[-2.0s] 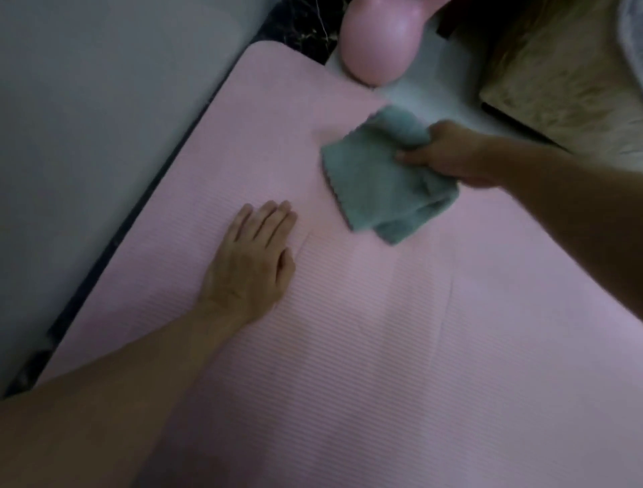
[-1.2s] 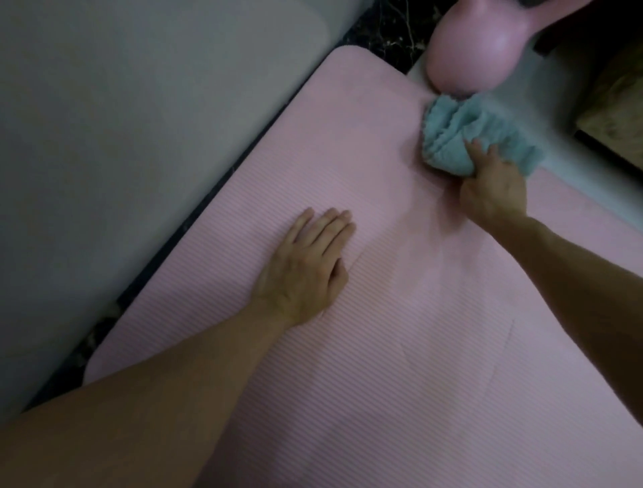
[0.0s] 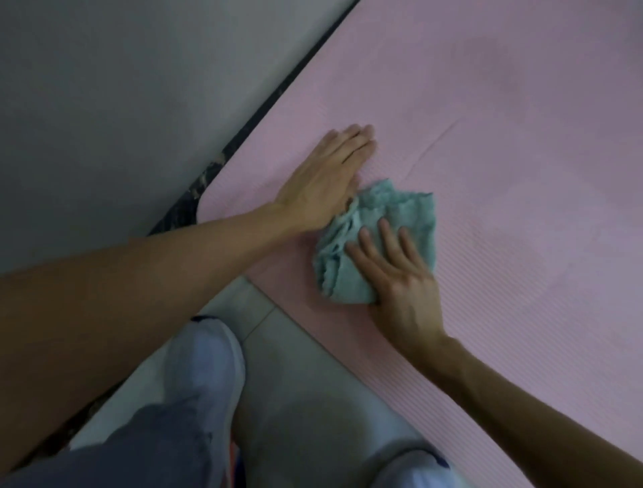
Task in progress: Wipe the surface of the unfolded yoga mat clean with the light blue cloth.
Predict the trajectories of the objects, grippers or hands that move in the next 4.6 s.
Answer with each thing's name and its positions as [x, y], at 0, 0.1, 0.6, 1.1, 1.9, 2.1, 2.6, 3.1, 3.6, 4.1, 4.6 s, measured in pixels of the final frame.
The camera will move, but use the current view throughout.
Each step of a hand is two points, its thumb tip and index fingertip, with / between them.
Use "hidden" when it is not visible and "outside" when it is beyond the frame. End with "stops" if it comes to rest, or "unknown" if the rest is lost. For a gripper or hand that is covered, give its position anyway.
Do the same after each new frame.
light blue cloth: [377, 239] [337, 278] [386, 330] outside outside outside [533, 157] [503, 184] [355, 347] [493, 284] outside
left hand: [353, 175]/[368, 145] [352, 172]/[368, 140] [363, 174]/[373, 140] [484, 145]/[498, 110] [474, 147]/[497, 109] [474, 144]/[498, 108] [470, 148]/[486, 119] [414, 186]/[432, 170] [416, 199]/[439, 168] [465, 190]/[497, 160] [526, 176]/[544, 136]
right hand: [371, 273]/[356, 241] [344, 309]/[323, 279] [417, 334]/[383, 331] outside outside outside [511, 204]/[511, 153] [493, 222]/[484, 177] [367, 371]/[339, 351] [551, 294]/[518, 266] outside

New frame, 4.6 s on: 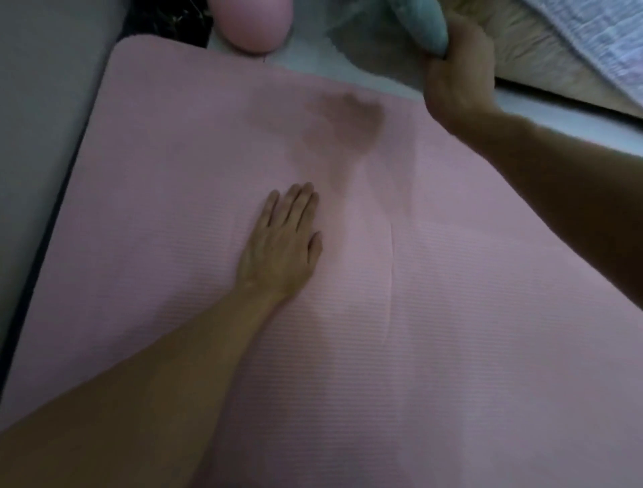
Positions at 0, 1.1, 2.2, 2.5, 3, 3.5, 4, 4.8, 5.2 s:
light blue cloth: [417, 22] [372, 206] outside [411, 429] [445, 260] [450, 88] [440, 184] [435, 328] [435, 412]
left hand: [316, 231]/[309, 193] [316, 232]/[308, 196] [318, 301]/[324, 267] [320, 302]/[323, 268] [386, 248]/[385, 212] [388, 238]/[386, 209] [387, 240]/[385, 210] [377, 301]/[376, 270] [373, 331]/[371, 294]
right hand: [431, 46]/[418, 23] [381, 240]/[356, 201] outside [435, 413]/[418, 410] [460, 254]/[439, 256] [457, 118]/[444, 93] [443, 226]/[425, 183] [425, 366]/[416, 319] [447, 462]/[414, 407]

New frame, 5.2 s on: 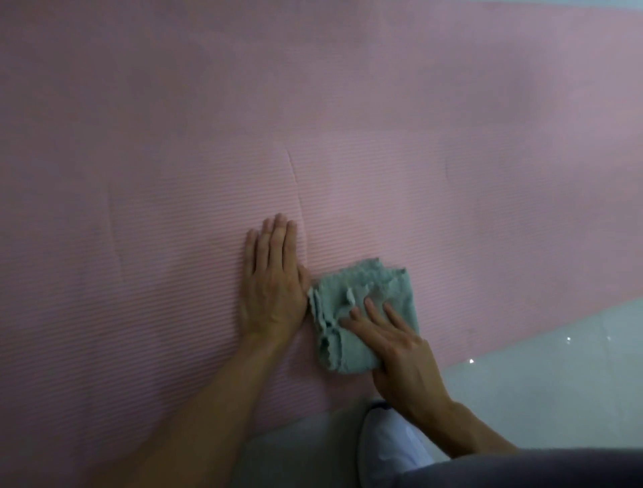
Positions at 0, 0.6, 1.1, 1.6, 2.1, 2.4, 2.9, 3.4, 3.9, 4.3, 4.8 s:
light blue cloth: [363, 315] [371, 359] [413, 128] outside [378, 11] [389, 75] [403, 195] [403, 222] [427, 361] [425, 359] [420, 380]
left hand: [292, 260]/[283, 226] [292, 260]/[284, 225] [349, 171]/[339, 142] [350, 173]/[341, 140] [343, 174]/[336, 142] [343, 172]/[336, 140] [341, 172]/[334, 144] [348, 256]/[345, 230] [357, 249]/[348, 223] [353, 264]/[346, 227] outside/[381, 481]
right hand: [377, 352]/[345, 316] [395, 356]/[381, 346] [425, 108]/[416, 119] outside [389, 45]/[365, 9] [399, 120]/[375, 83] [408, 230]/[387, 190] [417, 260]/[391, 221] [454, 381]/[416, 361] [450, 379]/[416, 361] [479, 404]/[439, 378]

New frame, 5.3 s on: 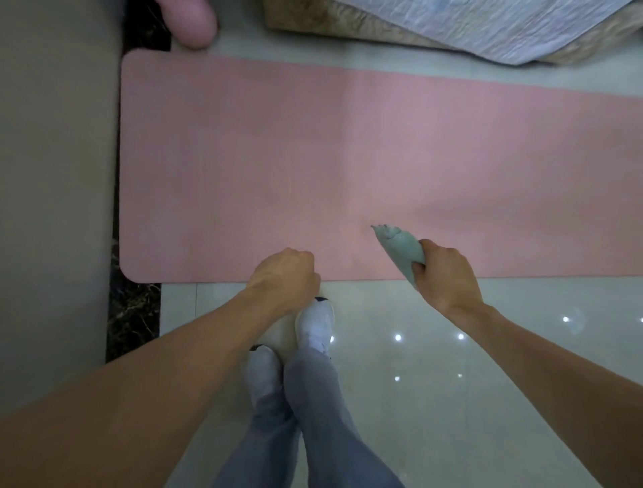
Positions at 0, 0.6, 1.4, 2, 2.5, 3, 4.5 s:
light blue cloth: [401, 251] [461, 289] [459, 246] [393, 190] [384, 163] [368, 65] [371, 177]
left hand: [307, 267]/[301, 272] [314, 278]/[306, 278] [383, 265]/[376, 270] [357, 181]/[347, 170] [347, 158]/[337, 142] [345, 159]/[335, 143] [347, 192]/[340, 177]
right hand: [420, 259]/[419, 257] [474, 273]/[471, 282] [459, 239]/[456, 237] [390, 184]/[390, 181] [379, 156]/[379, 154] [376, 79]/[367, 66] [379, 193]/[361, 179]

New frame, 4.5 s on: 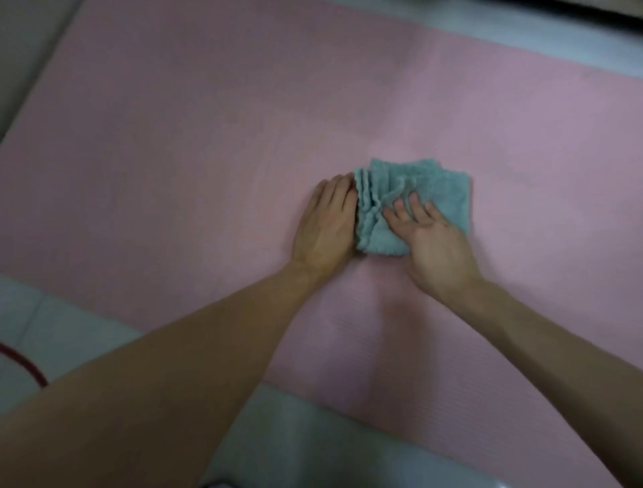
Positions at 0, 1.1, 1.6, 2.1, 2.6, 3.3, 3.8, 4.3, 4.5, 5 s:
light blue cloth: [412, 206] [378, 402] [538, 211] outside [531, 57] [481, 221] [471, 235] [424, 389] [453, 426] [621, 214]
left hand: [356, 221]/[352, 189] [342, 239]/[344, 213] [428, 187]/[426, 154] [430, 189]/[423, 156] [432, 188]/[421, 157] [434, 187]/[424, 157] [419, 266]/[410, 223] [407, 249]/[412, 216] [410, 249]/[414, 220] [503, 223]/[496, 186]
right hand: [419, 242]/[392, 205] [408, 399]/[377, 381] [552, 200]/[537, 195] outside [532, 89]/[517, 52] [481, 264]/[454, 224] [473, 279]/[449, 232] [443, 426]/[406, 397] [494, 456]/[444, 446] [642, 210]/[627, 198]

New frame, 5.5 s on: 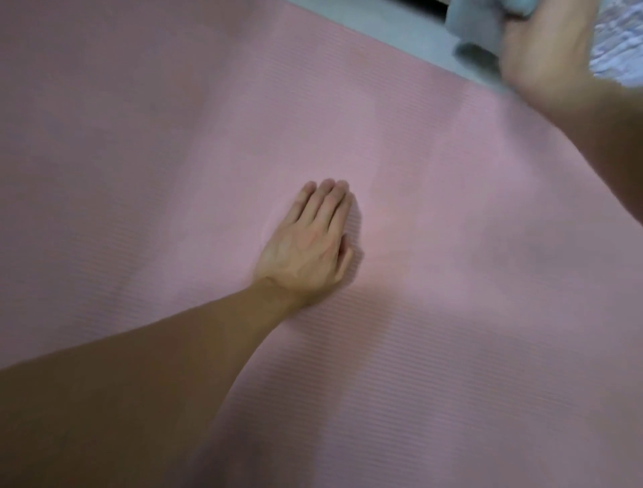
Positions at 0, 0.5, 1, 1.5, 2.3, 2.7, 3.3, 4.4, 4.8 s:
light blue cloth: [482, 18] [452, 82] [408, 235] [382, 321] [330, 447] outside outside hidden hidden
left hand: [343, 236]/[338, 192] [344, 232]/[339, 191] [351, 242]/[340, 194] [344, 231]/[346, 192] [324, 313]/[338, 272] [325, 314]/[336, 273] [332, 476]/[339, 437] unknown
right hand: [499, 17]/[492, 16] [462, 124]/[446, 82] [404, 294]/[392, 232] [375, 367]/[365, 309] outside/[317, 439] outside outside unknown

